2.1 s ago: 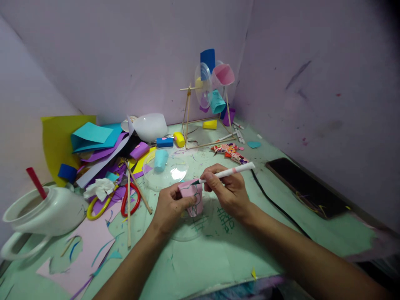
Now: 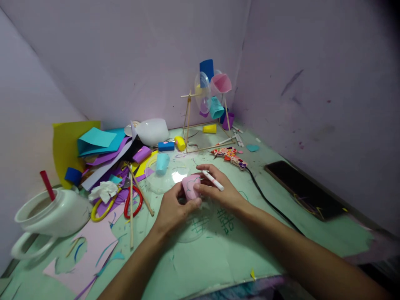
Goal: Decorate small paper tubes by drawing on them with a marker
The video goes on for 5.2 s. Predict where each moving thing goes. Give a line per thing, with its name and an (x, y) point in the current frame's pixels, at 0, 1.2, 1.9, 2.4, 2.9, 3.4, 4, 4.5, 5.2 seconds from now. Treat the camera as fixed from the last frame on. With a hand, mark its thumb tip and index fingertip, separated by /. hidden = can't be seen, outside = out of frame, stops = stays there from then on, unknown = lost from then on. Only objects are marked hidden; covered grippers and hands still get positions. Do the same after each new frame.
pink paper tube: (191, 187) (181, 179) (183, 180) stops
white marker pen: (211, 178) (212, 176) (209, 182) (228, 165) (220, 176) (218, 177) (218, 177) (217, 179) (222, 177)
left hand: (201, 199)/(196, 183) (183, 188)/(185, 178) (186, 188)/(189, 180) (183, 186)/(187, 180) (186, 187)/(189, 180) stops
right hand: (196, 187)/(197, 169) (195, 187)/(199, 170) (194, 190)/(197, 172) (213, 165)/(207, 171) (203, 179)/(197, 182) (202, 180)/(197, 181) (201, 181)/(197, 183) (200, 184)/(197, 187) (205, 180)/(201, 182)

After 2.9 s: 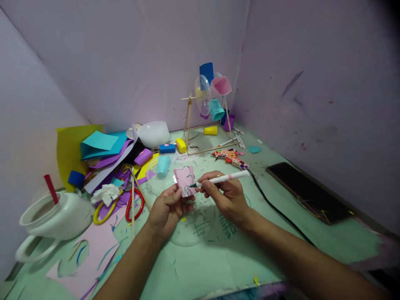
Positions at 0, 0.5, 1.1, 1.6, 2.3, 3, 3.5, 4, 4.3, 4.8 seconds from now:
white marker pen: (221, 179) (219, 180) (219, 180) (218, 182) (223, 180) (222, 182) (219, 184) (217, 186) stops
right hand: (203, 182)/(198, 185) (203, 183)/(198, 184) (202, 184)/(198, 186) (201, 187)/(198, 190) (206, 183)/(202, 185) (204, 184)/(199, 185) (201, 187)/(196, 187) (200, 189)/(196, 189) stops

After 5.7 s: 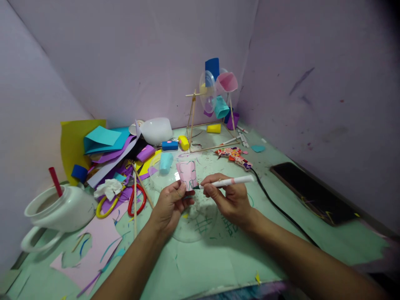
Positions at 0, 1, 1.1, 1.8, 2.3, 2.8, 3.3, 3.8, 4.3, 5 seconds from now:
pink paper tube: (188, 176) (187, 175) (187, 175) (187, 176) (187, 175) (186, 175) (191, 178) (199, 181) (196, 183) (202, 187)
white marker pen: (224, 182) (224, 183) (223, 184) (221, 184) (222, 185) (223, 185) (229, 169) (217, 173) stops
left hand: (191, 184)/(191, 182) (191, 184)/(191, 181) (191, 184)/(191, 181) (190, 184)/(191, 181) (190, 184)/(190, 181) (190, 184)/(190, 181) (191, 187)/(194, 181) (203, 194)/(199, 182) (201, 195)/(189, 180) (206, 197)/(204, 187)
right hand: (206, 186)/(201, 188) (206, 187)/(201, 189) (205, 187)/(201, 188) (204, 187)/(200, 189) (203, 189)/(199, 189) (203, 189)/(199, 189) (213, 165)/(213, 155) (200, 192)/(202, 160) (206, 188)/(205, 163) (202, 186)/(204, 168)

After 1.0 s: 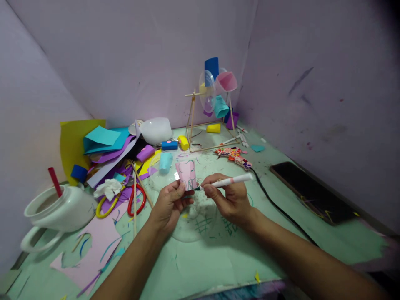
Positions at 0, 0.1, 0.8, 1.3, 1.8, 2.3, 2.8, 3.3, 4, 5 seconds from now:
pink paper tube: (187, 175) (187, 175) (186, 176) (186, 175) (185, 174) (190, 178) (199, 181) (195, 182) (202, 187) (188, 182)
white marker pen: (224, 182) (222, 183) (221, 184) (222, 185) (222, 185) (229, 168) (217, 173) (217, 171) (218, 174) (238, 157)
left hand: (190, 183)/(191, 181) (190, 183)/(191, 181) (190, 183)/(190, 181) (189, 183)/(190, 181) (189, 184)/(189, 181) (190, 186)/(194, 180) (203, 193)/(198, 181) (200, 194)/(189, 179) (205, 197)/(204, 187) (196, 190)/(193, 192)
right hand: (205, 186)/(201, 189) (205, 186)/(200, 188) (203, 187)/(199, 189) (203, 189)/(198, 188) (203, 189)/(198, 189) (212, 165)/(213, 155) (199, 191)/(202, 160) (205, 188)/(204, 163) (202, 186)/(204, 167) (227, 152)/(217, 153)

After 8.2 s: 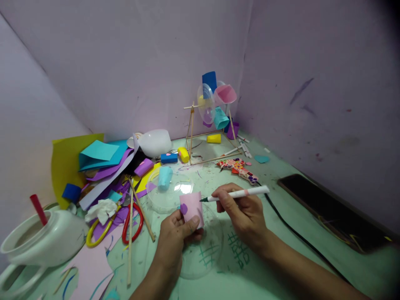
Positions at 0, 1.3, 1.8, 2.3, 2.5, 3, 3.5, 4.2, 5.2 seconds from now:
pink paper tube: (191, 209) (192, 211) (191, 211) (192, 210) (191, 210) (191, 212) (191, 210) (181, 201) (183, 204)
white marker pen: (235, 194) (234, 195) (234, 195) (233, 198) (232, 198) (230, 200) (224, 199) (257, 174) (249, 180)
left hand: (202, 216)/(198, 213) (203, 219)/(199, 216) (203, 218)/(198, 217) (203, 217)/(198, 217) (203, 217)/(198, 216) (202, 217)/(198, 214) (202, 219)/(196, 212) (190, 211)/(184, 208) (193, 212)/(188, 210)
right hand: (218, 193)/(213, 201) (217, 193)/(212, 199) (214, 195)/(213, 199) (213, 197)/(211, 199) (212, 197)/(211, 200) (211, 200)/(208, 202) (206, 201)/(206, 185) (235, 168)/(235, 164) (230, 175)/(233, 167)

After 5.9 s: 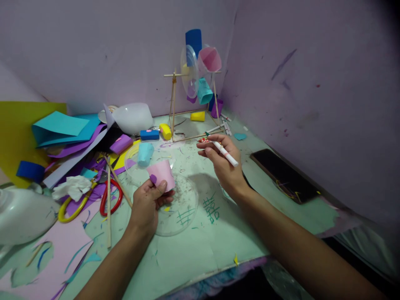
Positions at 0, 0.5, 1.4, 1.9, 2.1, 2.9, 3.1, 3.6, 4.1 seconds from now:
pink paper tube: (161, 176) (162, 176) (162, 181) (162, 180) (165, 180) (173, 180) stops
white marker pen: (223, 151) (217, 154) (194, 172) (192, 172) (192, 171) (194, 174) stops
left hand: (170, 182)/(166, 182) (171, 182)/(166, 182) (168, 184)/(167, 184) (170, 184)/(168, 183) (172, 185)/(170, 183) (178, 189)/(178, 182) (177, 190)/(177, 183) stops
right hand: (206, 147)/(209, 140) (201, 152)/(202, 144) (180, 175)/(183, 162) (179, 176)/(183, 163) (176, 177)/(181, 163) (179, 180)/(181, 166) stops

